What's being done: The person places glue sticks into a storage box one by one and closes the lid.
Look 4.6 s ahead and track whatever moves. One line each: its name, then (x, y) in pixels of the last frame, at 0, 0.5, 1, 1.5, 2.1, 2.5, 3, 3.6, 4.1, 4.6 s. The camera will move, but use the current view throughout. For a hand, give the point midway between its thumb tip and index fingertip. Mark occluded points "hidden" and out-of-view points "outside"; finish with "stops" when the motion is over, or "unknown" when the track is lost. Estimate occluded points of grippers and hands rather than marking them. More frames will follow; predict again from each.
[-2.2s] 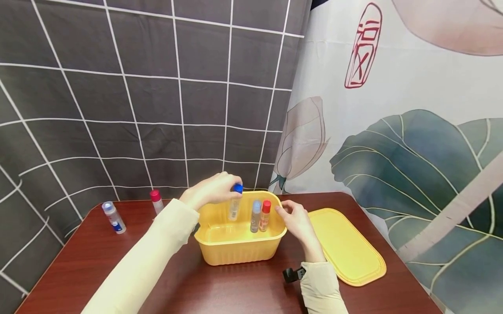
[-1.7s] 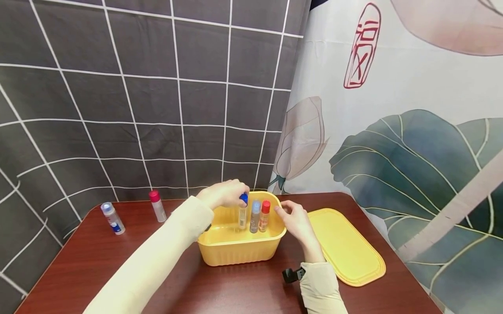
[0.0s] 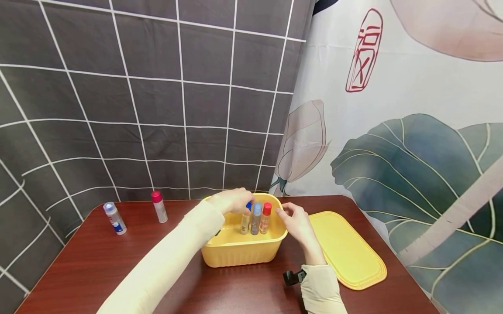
left hand: (253, 213) (256, 212) (251, 205) (229, 197) (188, 197) (171, 194) (162, 193) (161, 195) (159, 195) (162, 188)

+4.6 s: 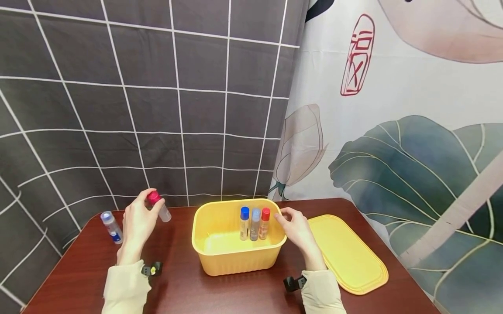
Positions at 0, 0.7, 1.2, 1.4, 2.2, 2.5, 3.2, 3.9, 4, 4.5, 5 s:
glue stick with pink cap: (160, 207) (173, 197) (193, 202) (201, 205) (217, 216) (219, 216) (225, 217) (231, 224) stops
left hand: (159, 195) (173, 188) (196, 195) (205, 199) (227, 209) (231, 210) (233, 212) (238, 219) stops

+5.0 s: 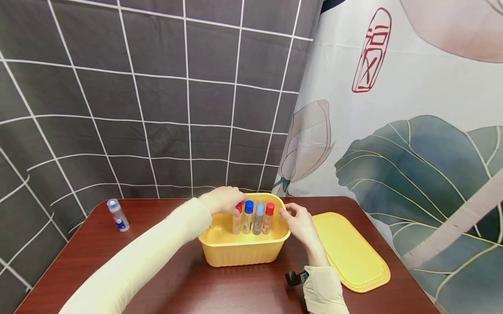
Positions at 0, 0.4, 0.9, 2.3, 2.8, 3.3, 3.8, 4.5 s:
left hand: (245, 214) (244, 213) (235, 208) (163, 192) (132, 193) (125, 199) (117, 204) (121, 204)

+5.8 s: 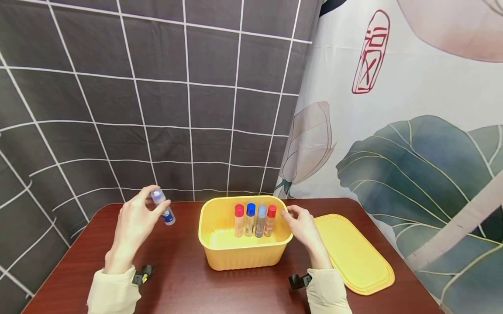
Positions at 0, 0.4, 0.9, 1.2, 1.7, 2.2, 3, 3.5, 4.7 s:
glue stick with clear cap and blue label: (163, 207) (169, 206) (181, 208) (190, 211) (211, 207) (217, 209) (223, 218) (225, 221) (225, 221)
left hand: (165, 197) (172, 197) (184, 200) (195, 203) (218, 200) (227, 202) (232, 212) (234, 214) (235, 216)

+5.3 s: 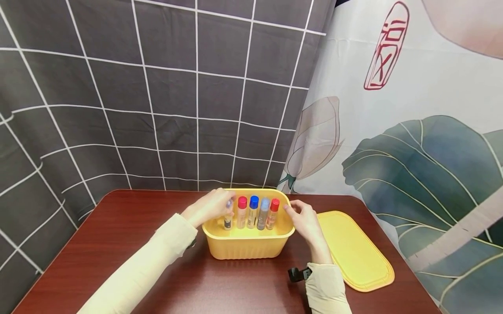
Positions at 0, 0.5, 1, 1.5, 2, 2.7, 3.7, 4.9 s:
left hand: (238, 209) (235, 200) (227, 195) (215, 198) (214, 205) stops
right hand: (289, 206) (289, 206) (289, 206) (289, 206) (289, 206) (289, 204) (319, 203) (367, 223)

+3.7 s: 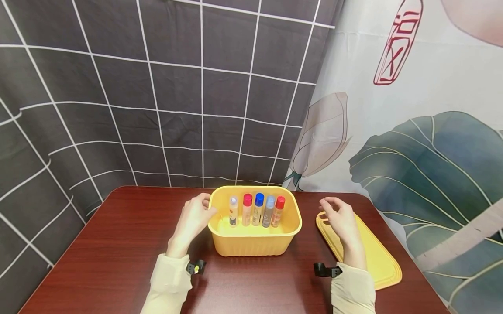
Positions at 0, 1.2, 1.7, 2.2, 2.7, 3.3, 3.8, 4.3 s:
yellow plastic box lid: (360, 249) (360, 249) (360, 249) (358, 248) (357, 248) (359, 247) (364, 243) (365, 226)
right hand: (325, 201) (374, 222) unknown

